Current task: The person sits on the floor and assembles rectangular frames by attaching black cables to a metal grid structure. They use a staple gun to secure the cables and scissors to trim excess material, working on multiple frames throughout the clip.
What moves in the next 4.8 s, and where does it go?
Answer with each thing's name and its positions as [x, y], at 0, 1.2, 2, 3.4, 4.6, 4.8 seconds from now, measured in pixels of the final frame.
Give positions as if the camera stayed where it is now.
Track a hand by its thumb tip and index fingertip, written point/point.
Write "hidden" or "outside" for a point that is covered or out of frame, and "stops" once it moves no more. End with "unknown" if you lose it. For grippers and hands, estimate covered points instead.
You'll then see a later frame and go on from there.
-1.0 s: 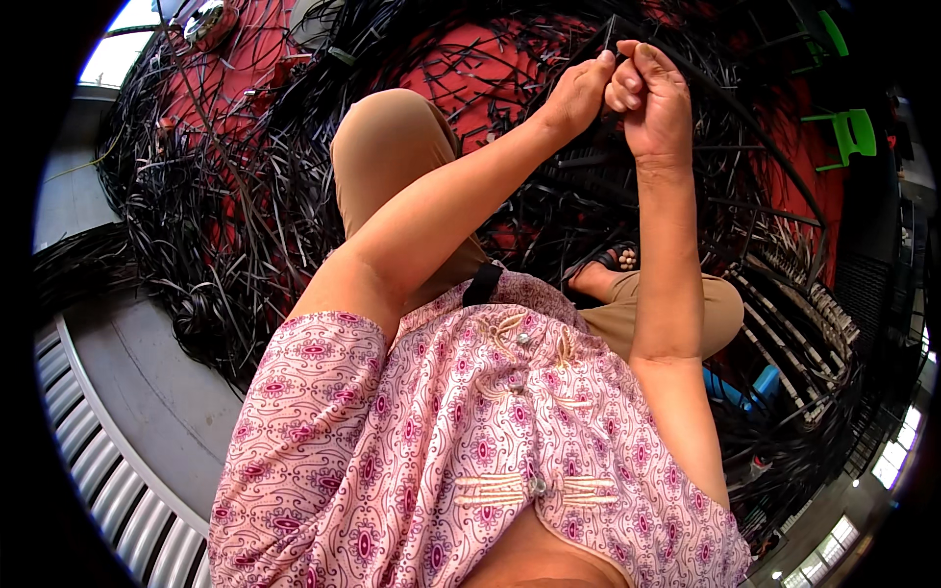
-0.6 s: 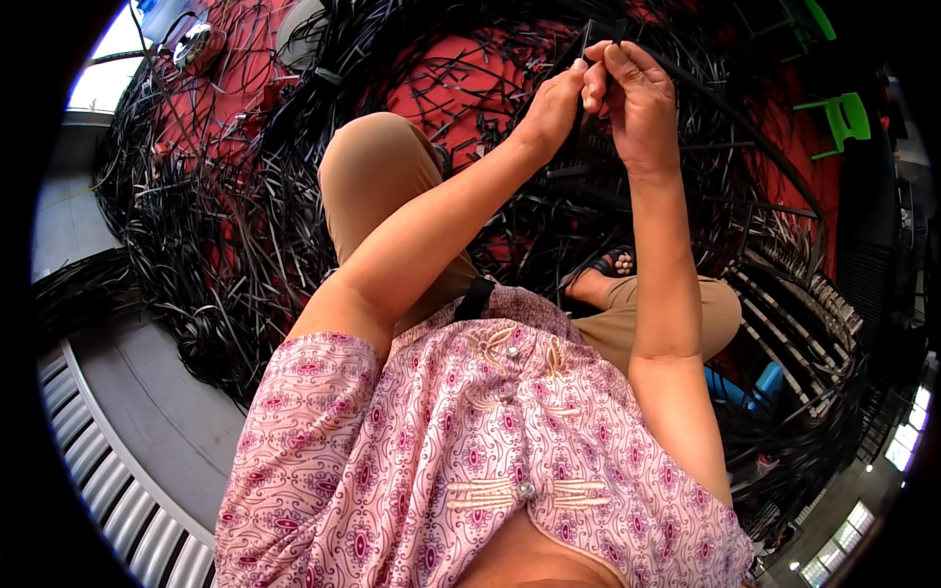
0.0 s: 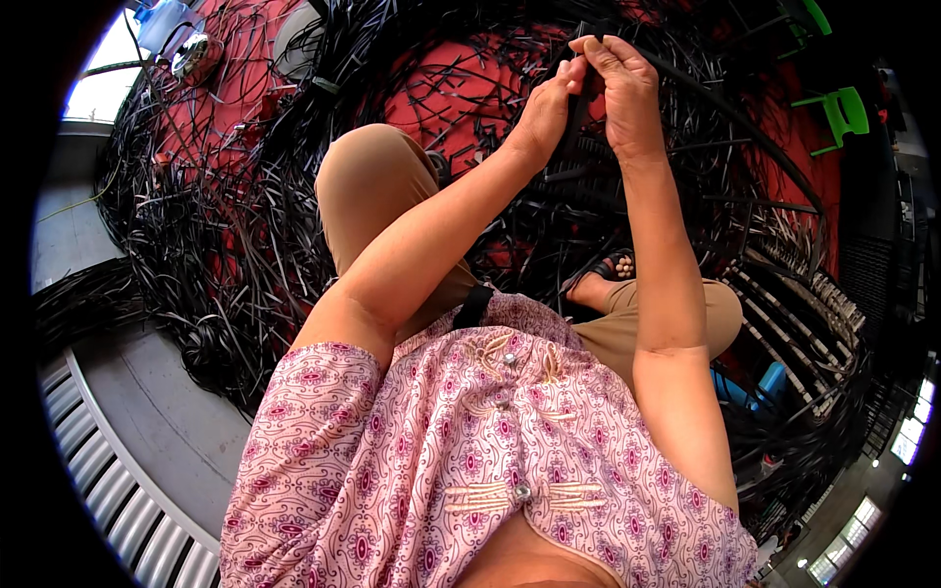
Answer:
grey pneumatic staple gun: [765, 467] [765, 467] [746, 478] [601, 157] [580, 143] [589, 150]
black plastic wicker strip: [573, 53] [575, 95] [576, 88] [588, 93] [595, 97] [597, 100]
left hand: [568, 61]/[590, 80] [577, 101]/[565, 117] [574, 87]/[566, 93] [596, 92]/[579, 95] [602, 100]/[584, 97] [602, 100]/[586, 96]
right hand: [590, 39]/[572, 46] [649, 75]/[650, 63] [745, 462]/[745, 478] [685, 228]/[675, 183] [639, 187]/[635, 164] [639, 190]/[635, 174]

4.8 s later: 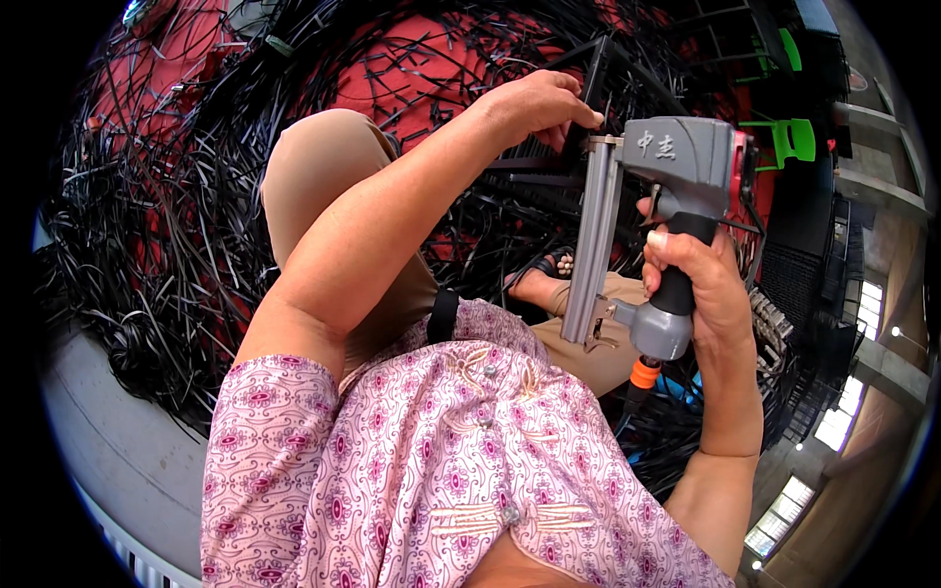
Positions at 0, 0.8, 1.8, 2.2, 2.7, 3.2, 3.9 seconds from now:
grey pneumatic staple gun: [663, 218] [743, 451] [693, 445] stops
pink-handled scissors: hidden hidden [579, 304] [579, 304] [579, 304] [575, 302] [745, 276]
black plastic wicker strip: [597, 118] [563, 110] [548, 59] [550, 41] [565, 55] [578, 53] [605, 85]
left hand: [606, 121]/[583, 110] [567, 117]/[574, 110] [554, 73]/[547, 31] [541, 69]/[538, 60] [549, 94]/[547, 81] [556, 89]/[555, 88] [607, 91]/[603, 102]
right hand: [658, 236]/[645, 213] [731, 453]/[752, 437] [696, 431]/[705, 453] [738, 419]/[747, 428] [565, 295]/[559, 300] [559, 297]/[555, 301] [711, 319]/[723, 278]

